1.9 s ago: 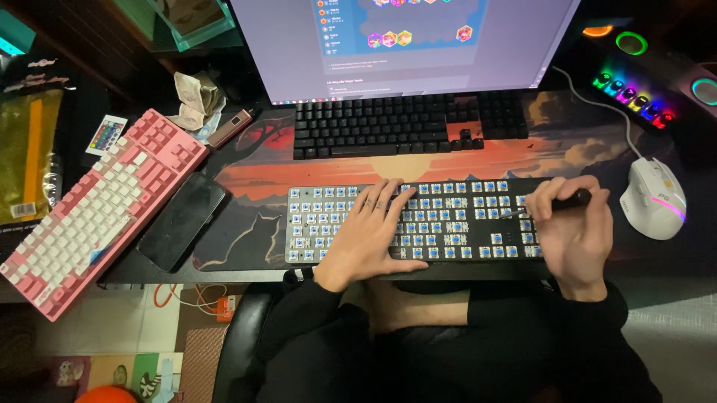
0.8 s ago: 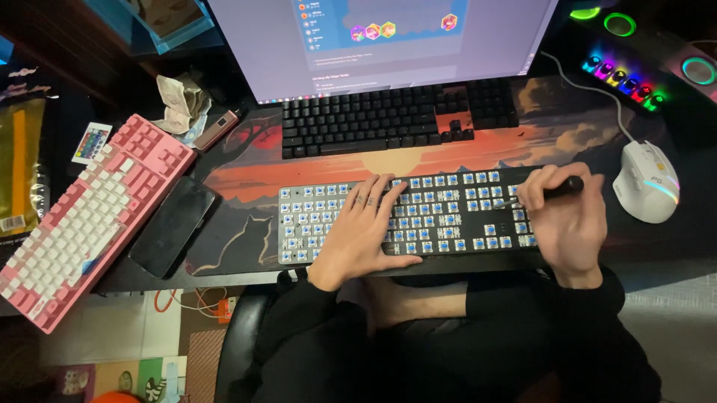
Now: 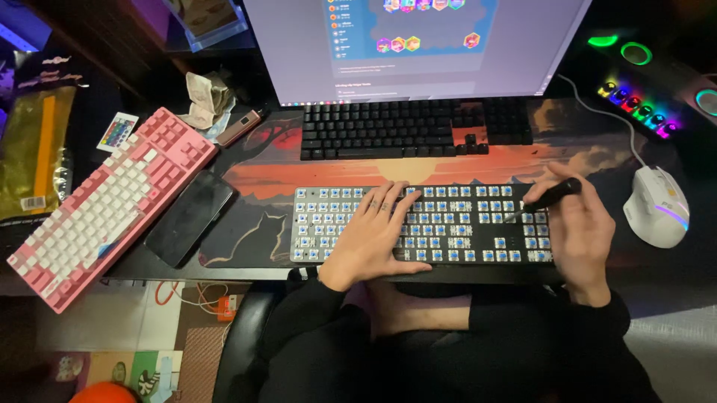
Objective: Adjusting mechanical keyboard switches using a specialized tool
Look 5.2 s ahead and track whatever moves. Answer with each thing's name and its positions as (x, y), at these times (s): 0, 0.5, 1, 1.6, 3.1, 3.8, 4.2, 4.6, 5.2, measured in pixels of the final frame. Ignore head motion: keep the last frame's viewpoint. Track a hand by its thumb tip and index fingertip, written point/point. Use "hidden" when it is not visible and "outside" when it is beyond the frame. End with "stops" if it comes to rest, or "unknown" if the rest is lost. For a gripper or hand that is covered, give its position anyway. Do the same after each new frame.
black-handled screwdriver: (544, 199) (550, 205) (539, 195) (541, 193) (532, 197) (526, 193) (526, 190) (529, 208) (537, 196)
right hand: (570, 193)/(551, 166) (527, 198)/(534, 192) (533, 204)/(528, 190) (525, 200)/(528, 192) (510, 219)/(509, 209) (506, 221)/(504, 208) (502, 218)/(508, 209) (504, 219)/(505, 216) (512, 222)/(509, 209)

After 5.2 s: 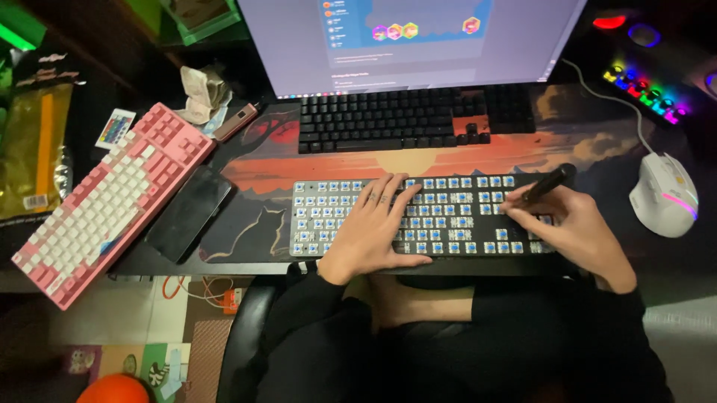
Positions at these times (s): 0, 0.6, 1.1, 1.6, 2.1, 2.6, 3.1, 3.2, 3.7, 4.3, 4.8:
black-handled screwdriver: (541, 187) (530, 214) (540, 194) (524, 198) (539, 197) (541, 195) (537, 191) (538, 188) (426, 236) (410, 217) (410, 214)
left hand: (431, 261)/(417, 185) (431, 262)/(415, 185) (430, 262)/(416, 185) (433, 261)/(418, 185) (432, 263)/(417, 186) (431, 262)/(415, 187) (431, 262)/(416, 186) (434, 263)/(418, 185) (425, 231)/(436, 209) (401, 201)/(400, 184) (403, 198)/(401, 184)
right hand: (515, 214)/(512, 201) (508, 223)/(503, 215) (509, 208)/(512, 209) (504, 214)/(511, 209) (504, 210)/(508, 212) (506, 211)/(512, 207) (505, 212)/(515, 201) (502, 211)/(520, 207) (460, 259)/(462, 257) (638, 195)/(670, 156) (649, 192)/(665, 161)

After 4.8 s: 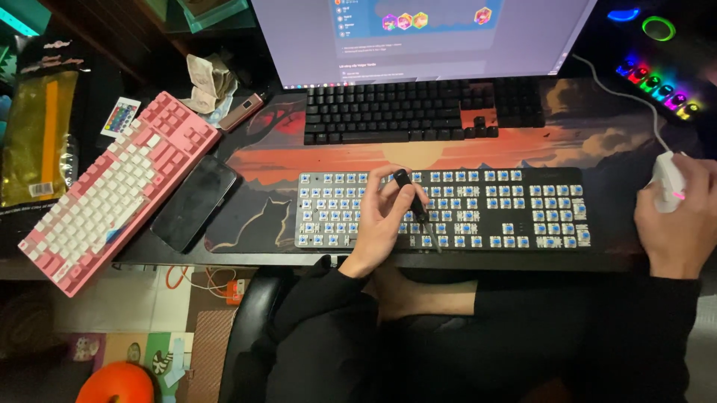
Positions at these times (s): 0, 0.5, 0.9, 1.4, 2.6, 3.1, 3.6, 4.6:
right hand: (659, 187)/(677, 157) (654, 190)/(672, 161) (656, 191)/(677, 161) (655, 192)/(672, 163) (650, 195)/(663, 165) (651, 190)/(668, 164) (653, 189)/(674, 161) (658, 191)/(680, 160)

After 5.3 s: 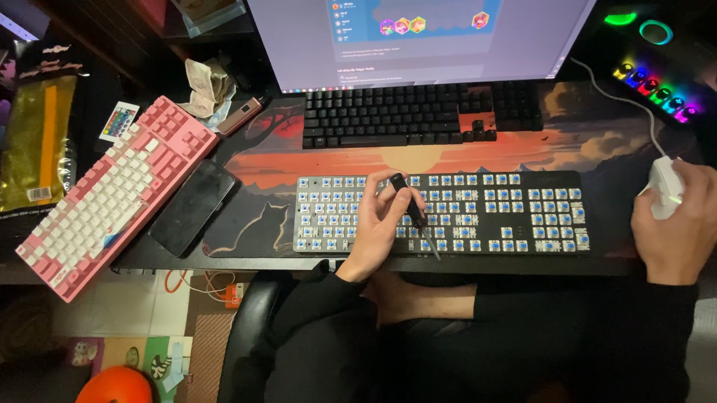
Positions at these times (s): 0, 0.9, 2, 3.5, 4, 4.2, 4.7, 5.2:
black-handled screwdriver: (413, 210) (413, 211) (413, 212) (258, 207) (371, 191) (375, 186) (389, 183) (390, 184)
left hand: (406, 194)/(405, 179) (406, 193)/(404, 180) (403, 193)/(402, 179) (250, 205)/(235, 191) (375, 194)/(368, 177) (383, 191)/(374, 173) (397, 189)/(391, 170) (396, 187)/(392, 169)

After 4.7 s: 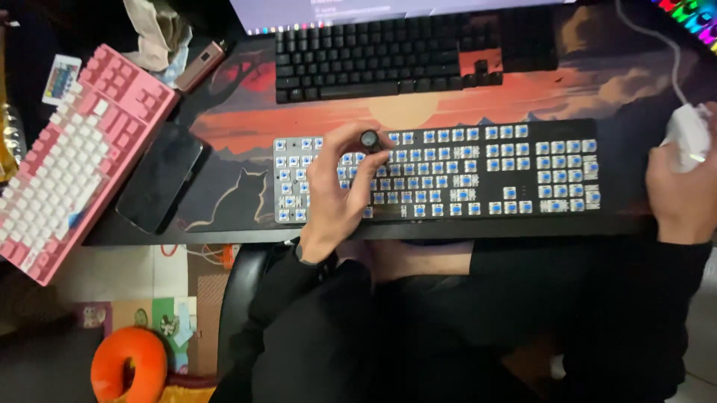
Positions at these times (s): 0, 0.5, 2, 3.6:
black-handled screwdriver: (372, 143) (372, 144) (363, 168) (356, 179)
left hand: (381, 150)/(374, 127) (381, 148)/(374, 126) (352, 163)/(391, 164) (351, 177)/(387, 170)

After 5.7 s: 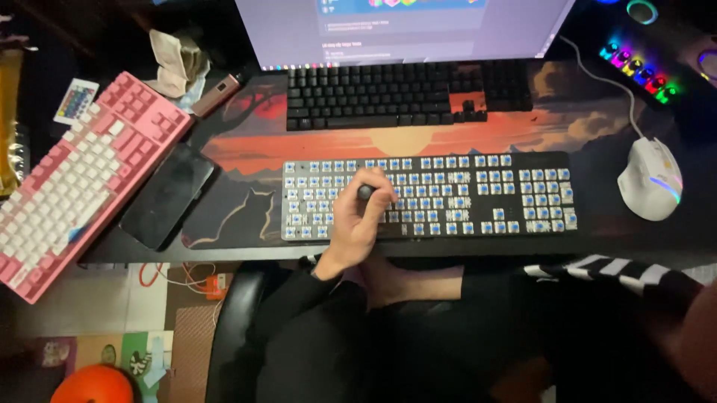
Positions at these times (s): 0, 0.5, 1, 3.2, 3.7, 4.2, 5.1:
black-handled screwdriver: (366, 195) (371, 195) (377, 181) (374, 182) (382, 182) (413, 198) (450, 210)
left hand: (387, 189)/(394, 199) (387, 191)/(398, 201) (389, 157)/(404, 179) (391, 170)/(411, 178) (392, 171)/(408, 184) (412, 194)/(426, 215) (456, 208)/(467, 216)

